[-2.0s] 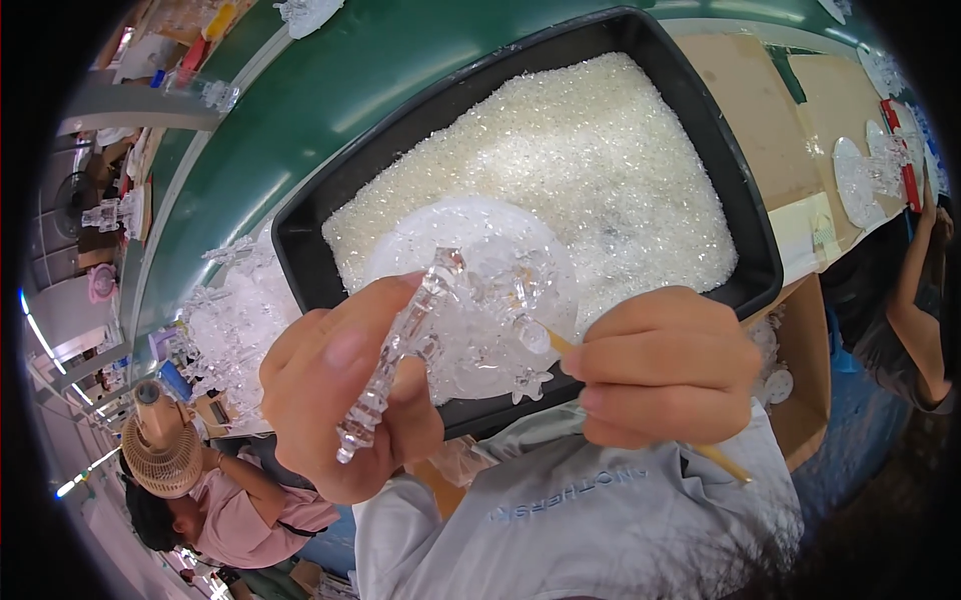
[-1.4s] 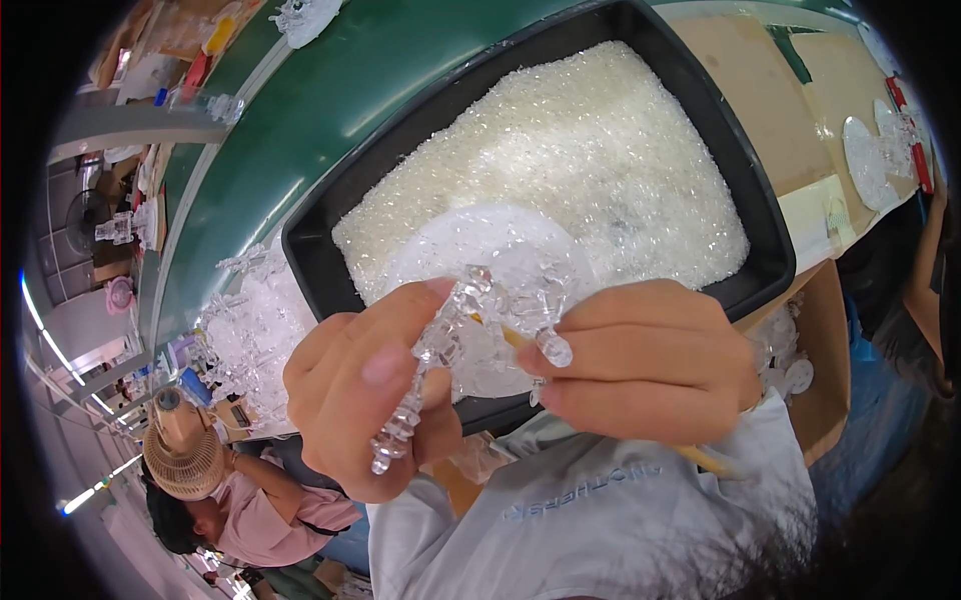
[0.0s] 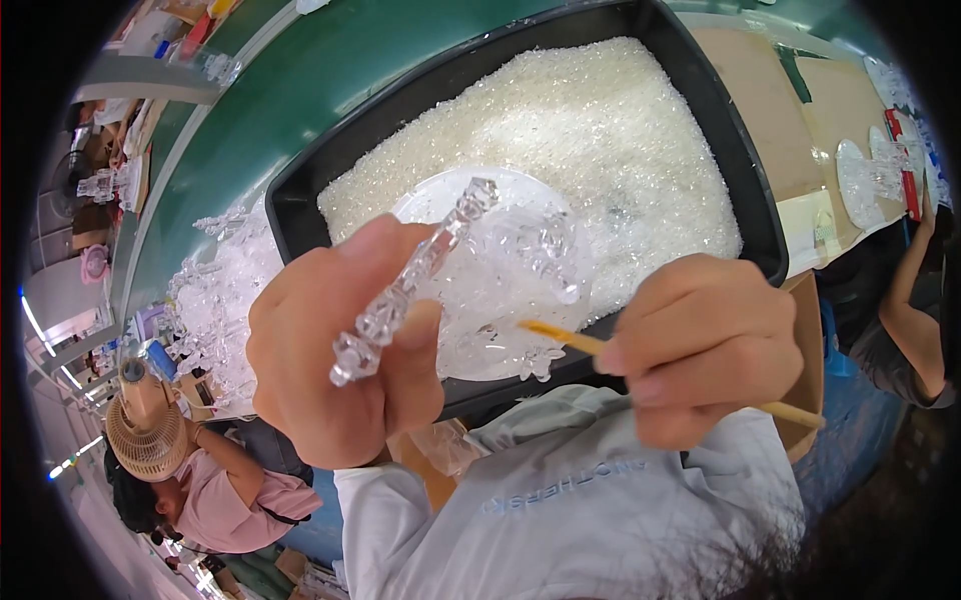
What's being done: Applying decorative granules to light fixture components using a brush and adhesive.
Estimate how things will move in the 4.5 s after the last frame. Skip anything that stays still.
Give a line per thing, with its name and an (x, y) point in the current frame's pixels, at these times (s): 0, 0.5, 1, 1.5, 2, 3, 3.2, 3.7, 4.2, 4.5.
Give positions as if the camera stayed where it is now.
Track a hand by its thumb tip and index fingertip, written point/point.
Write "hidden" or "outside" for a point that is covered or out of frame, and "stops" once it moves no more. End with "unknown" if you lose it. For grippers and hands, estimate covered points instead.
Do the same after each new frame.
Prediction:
thin wooden paintbrush: (668, 372) (670, 385) (685, 373) (674, 375) (649, 373) (560, 407) (559, 408) (557, 414) (566, 406) (575, 418)
clear plastic ornament with round base: (483, 273) (481, 277) (483, 273) (467, 264) (472, 267) (474, 239) (471, 235) (452, 231) (443, 233) (432, 243)
left hand: (410, 278)/(357, 226) (419, 306)/(358, 269) (398, 315)/(312, 273) (350, 278)/(263, 219) (428, 297)/(401, 220) (379, 203)/(369, 133) (369, 204)/(358, 139) (321, 203)/(305, 139) (317, 206)/(286, 153) (308, 224)/(278, 171)
right hand: (617, 373)/(638, 373) (628, 388)/(648, 379) (627, 399)/(659, 369) (636, 372)/(661, 371) (610, 376)/(614, 372) (515, 404)/(540, 394) (516, 409)/(540, 398) (511, 411)/(529, 401) (514, 406)/(531, 396) (516, 420)/(546, 412)

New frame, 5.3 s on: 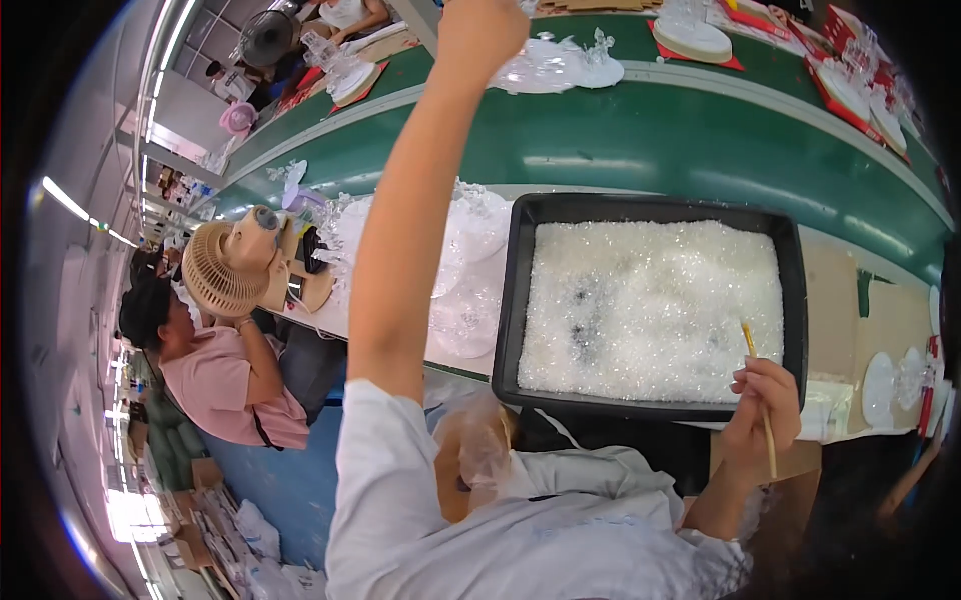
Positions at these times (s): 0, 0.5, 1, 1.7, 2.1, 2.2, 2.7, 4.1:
thin wooden paintbrush: (760, 397) (796, 410) (757, 383) (698, 315) (720, 335) (727, 332) (736, 362) (700, 424)
clear plastic ornament with round base: (529, 63) (528, 117) (623, 116) stops
clear plastic ornament with round base: (478, 225) (478, 225) (478, 225) (508, 227) (636, 260) (647, 264) (633, 308) (602, 321)
left hand: (517, 2)/outside (493, 80)/(487, 61) (431, 240)/(411, 225) (429, 253)/(436, 240) (584, 240)/(564, 189) (592, 235)/(569, 196) (629, 266)/(627, 246) (589, 246)/(578, 229)
right hand: (758, 386)/(755, 378) (798, 381)/(798, 366) (755, 355)/(752, 337) (707, 294)/(670, 265) (755, 311)/(682, 270) (767, 325)/(702, 278) (722, 367)/(738, 363) (674, 442)/(697, 433)

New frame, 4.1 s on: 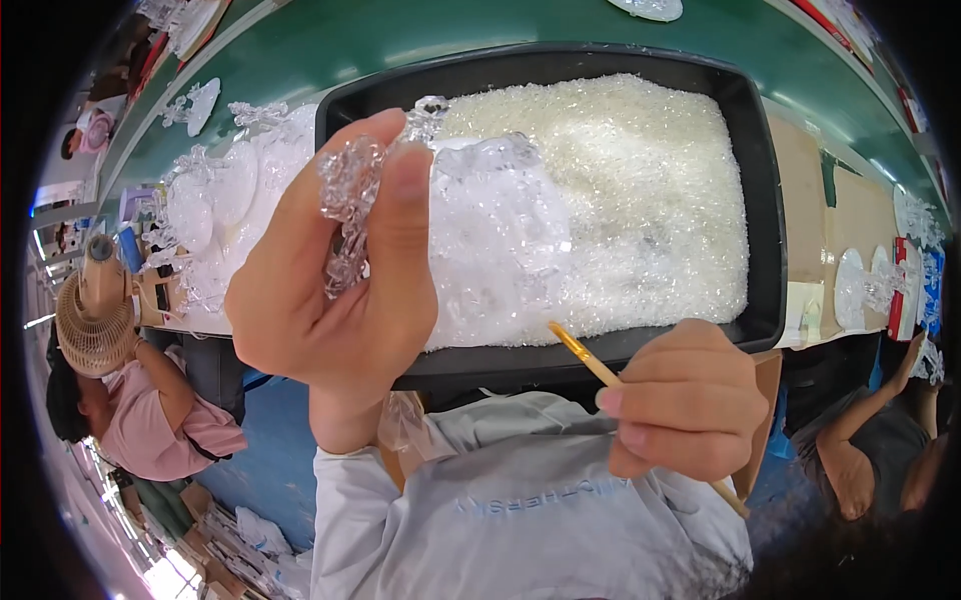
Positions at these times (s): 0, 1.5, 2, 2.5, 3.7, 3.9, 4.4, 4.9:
thin wooden paintbrush: (646, 415) (621, 359) (659, 383) (716, 361) (708, 395) (668, 392) (634, 354) (623, 355)
clear plastic ornament with round base: (480, 240) (487, 256) (489, 251) (486, 298) (464, 283) (467, 265) (495, 254) (500, 260)
left hand: (389, 154)/(369, 128) (420, 230)/(384, 202) (457, 256)/(438, 226) (510, 421)/(555, 440) (414, 381)/(408, 305) (361, 204)/(343, 169) (473, 246)/(427, 176) (478, 251)/(437, 183)
right hand: (608, 445)/(642, 434) (597, 358)/(615, 361) (608, 368)/(641, 375) (686, 380)/(719, 374) (688, 416)/(732, 411) (629, 423)/(680, 420) (603, 354)/(611, 348) (594, 356)/(587, 351)

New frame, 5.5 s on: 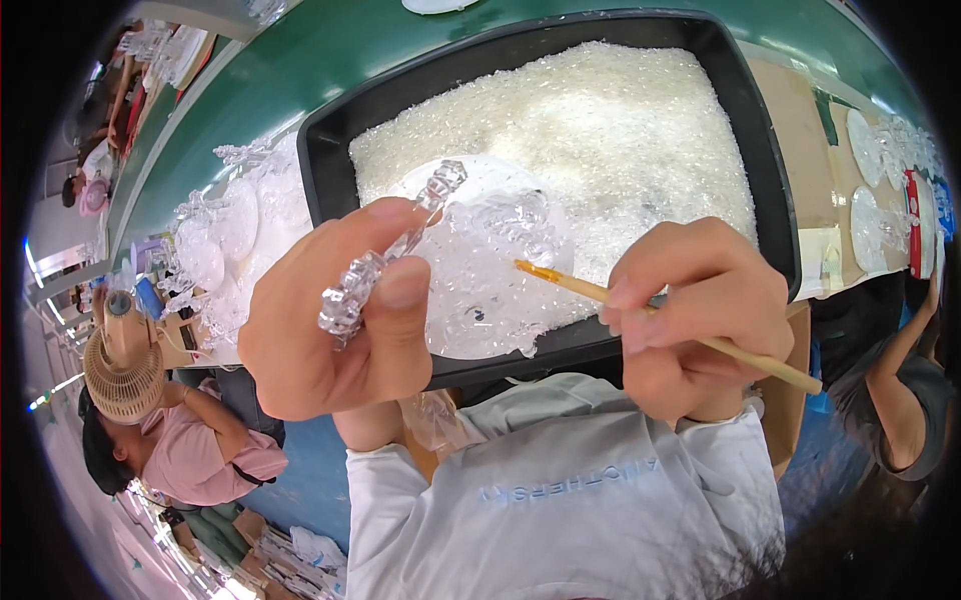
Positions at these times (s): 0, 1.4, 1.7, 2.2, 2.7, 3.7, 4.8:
thin wooden paintbrush: (668, 324) (574, 363) (559, 364) (531, 354) outside (707, 166) (656, 127)
clear plastic ornament with round base: (478, 258) (360, 304) (366, 321) (313, 474) outside outside outside
clear plastic ornament with round base: (438, 4) (438, 4) (438, 4) (438, 4) (438, 4) (600, 161) (566, 187)
left hand: (403, 244)/(367, 217) (347, 134)/(344, 102) (342, 141)/(342, 114) (356, 145)/(353, 117) outside (556, 206)/(555, 111) (556, 266)/(531, 177)
right hand: (620, 328)/(633, 322) (543, 348)/(548, 356) (533, 340)/(527, 363) (518, 349)/(507, 361) outside (669, 174)/(666, 160) (627, 166)/(646, 131)

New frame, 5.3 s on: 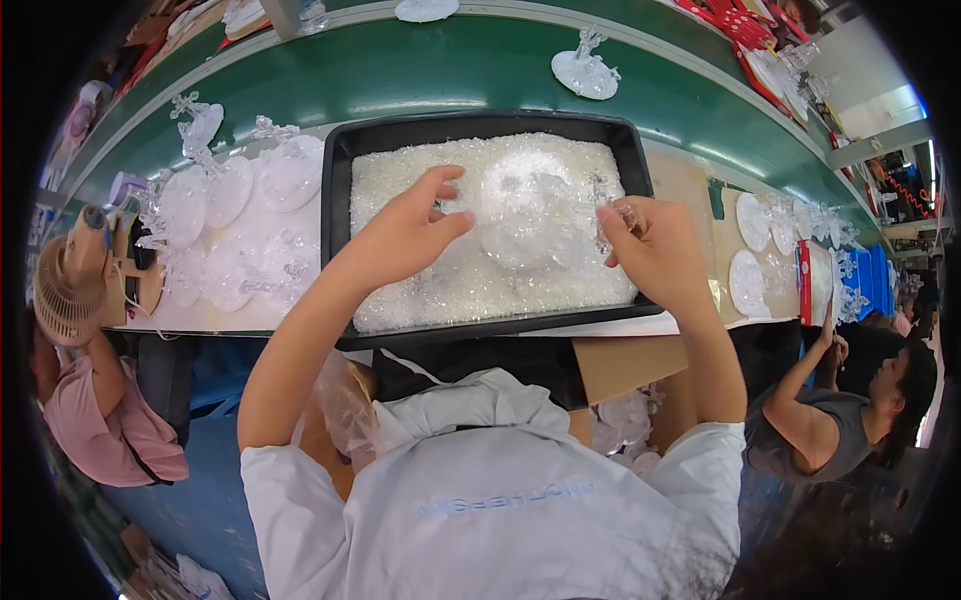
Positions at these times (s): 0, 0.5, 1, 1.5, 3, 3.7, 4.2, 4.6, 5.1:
thin wooden paintbrush: (619, 228) (591, 279) (586, 269) (597, 267) hidden hidden (553, 177) (573, 232) (532, 184)
clear plastic ornament with round base: (535, 219) (519, 212) (520, 197) (534, 201) (243, 212) stops
clear plastic ornament with round base: (201, 126) (201, 126) (201, 126) (201, 126) (309, 86) (494, 9) (536, 210) (524, 216) (503, 221)
left hand: (473, 222)/(463, 177) (475, 192)/(483, 161) (436, 131)/(484, 105) (454, 171)/(492, 146) (421, 252)/(404, 230) (504, 210)/(532, 165) (490, 222)/(495, 169) (476, 280)/(480, 211) (486, 250)/(480, 212)
right hand: (598, 222)/(606, 226) (581, 247)/(587, 233) (573, 234)/(587, 237) (579, 226)/(588, 225) (302, 66)/(302, 45) outside (566, 195)/(566, 176) (543, 236)/(555, 214) (506, 205)/(502, 171)

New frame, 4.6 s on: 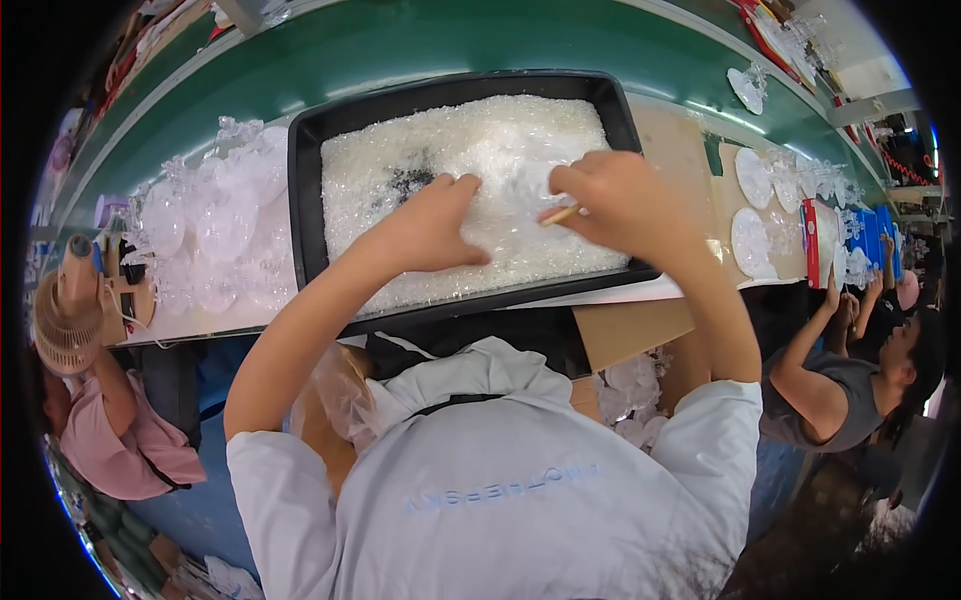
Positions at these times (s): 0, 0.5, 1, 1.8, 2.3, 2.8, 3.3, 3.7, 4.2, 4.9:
thin wooden paintbrush: (583, 206) (536, 156) (577, 163) (614, 244) (574, 233) (572, 231) (549, 245) (543, 177) (540, 208) (534, 265)
clear plastic ornament with round base: (529, 192) (510, 199) (537, 225) (532, 189) (454, 168) (447, 162) (427, 178) (463, 148) (457, 172) (445, 180)
left hand: (480, 260)/(479, 185) (488, 229)/(479, 187) (463, 224)/(460, 211) (441, 129)/(449, 108) (399, 193)/(440, 130) (361, 160)/(386, 123) (311, 218)/(371, 144) (339, 146)/(350, 83) (445, 125)/(441, 104) (382, 102)/(367, 69)
right hand: (550, 212)/(563, 186) (508, 180)/(501, 142) (537, 200)/(547, 177) (601, 233)/(604, 219) (548, 202)/(550, 177) (540, 199)/(550, 173) (518, 209)/(528, 187) (518, 151)/(542, 140) (578, 101)/(564, 94) (508, 280)/(538, 262)

